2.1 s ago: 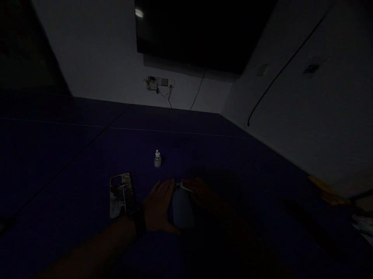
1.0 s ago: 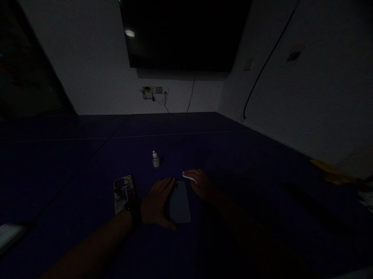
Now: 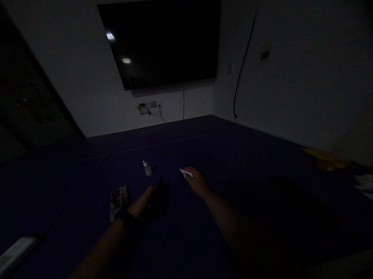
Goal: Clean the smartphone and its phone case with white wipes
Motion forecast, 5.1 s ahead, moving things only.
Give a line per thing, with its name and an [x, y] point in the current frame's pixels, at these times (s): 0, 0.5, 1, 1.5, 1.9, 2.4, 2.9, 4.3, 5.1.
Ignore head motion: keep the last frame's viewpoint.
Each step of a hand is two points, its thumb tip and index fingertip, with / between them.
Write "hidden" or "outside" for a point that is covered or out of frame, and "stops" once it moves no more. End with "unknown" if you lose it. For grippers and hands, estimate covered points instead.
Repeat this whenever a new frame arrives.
smartphone with blue back: [157, 196] [163, 208] [165, 212] [167, 216] stops
white wipe: [186, 173] [186, 174] [185, 174] [175, 189] [174, 192] [173, 194] [175, 200] [174, 200] [171, 195]
left hand: [157, 186]/[162, 186] [160, 201]/[165, 196] unknown
right hand: [186, 175]/[179, 171] [185, 174]/[180, 171] [185, 175]/[180, 173] [178, 192]/[167, 191] [176, 195]/[165, 195] [182, 197]/[168, 198] [183, 200]/[168, 202] [182, 201]/[166, 201] [182, 200]/[166, 198]

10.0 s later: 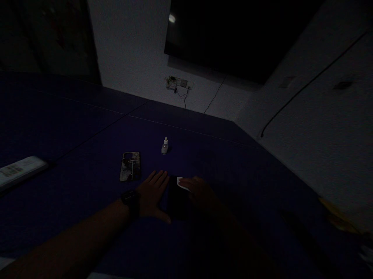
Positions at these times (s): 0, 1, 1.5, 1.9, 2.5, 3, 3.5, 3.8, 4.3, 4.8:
white wipe: [182, 183] [187, 184] [176, 185] [175, 182] [179, 179] [180, 183] [172, 182] [180, 185] [174, 182] [175, 181]
right hand: [192, 194]/[178, 185] [193, 190]/[182, 187] [184, 194]/[171, 188] [183, 189]/[170, 185] [185, 189]/[174, 181] [187, 191]/[174, 184] [184, 192]/[170, 185] [187, 191]/[175, 187] [184, 193]/[170, 184] [184, 193]/[171, 183]

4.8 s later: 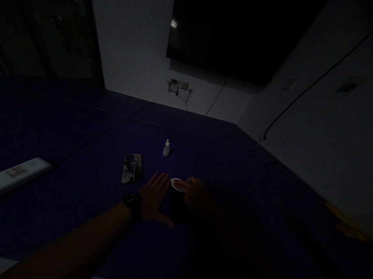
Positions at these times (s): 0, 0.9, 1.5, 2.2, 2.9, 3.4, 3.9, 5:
white wipe: [177, 184] [183, 181] [185, 185] [188, 186] [186, 183] stops
right hand: [186, 196]/[173, 186] [190, 193]/[178, 182] [193, 194]/[180, 186] [195, 195]/[182, 188] [193, 195]/[180, 182] [194, 193]/[182, 182] [195, 194]/[183, 186] [195, 194]/[181, 182]

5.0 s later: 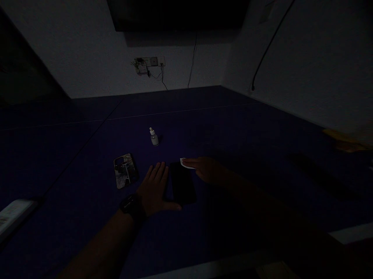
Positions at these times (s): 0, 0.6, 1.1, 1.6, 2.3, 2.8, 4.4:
right hand: [197, 171]/[179, 166] [199, 171]/[180, 164] [196, 172]/[177, 168] [196, 171]/[180, 173] [195, 172]/[181, 175] [197, 169]/[182, 170] unknown

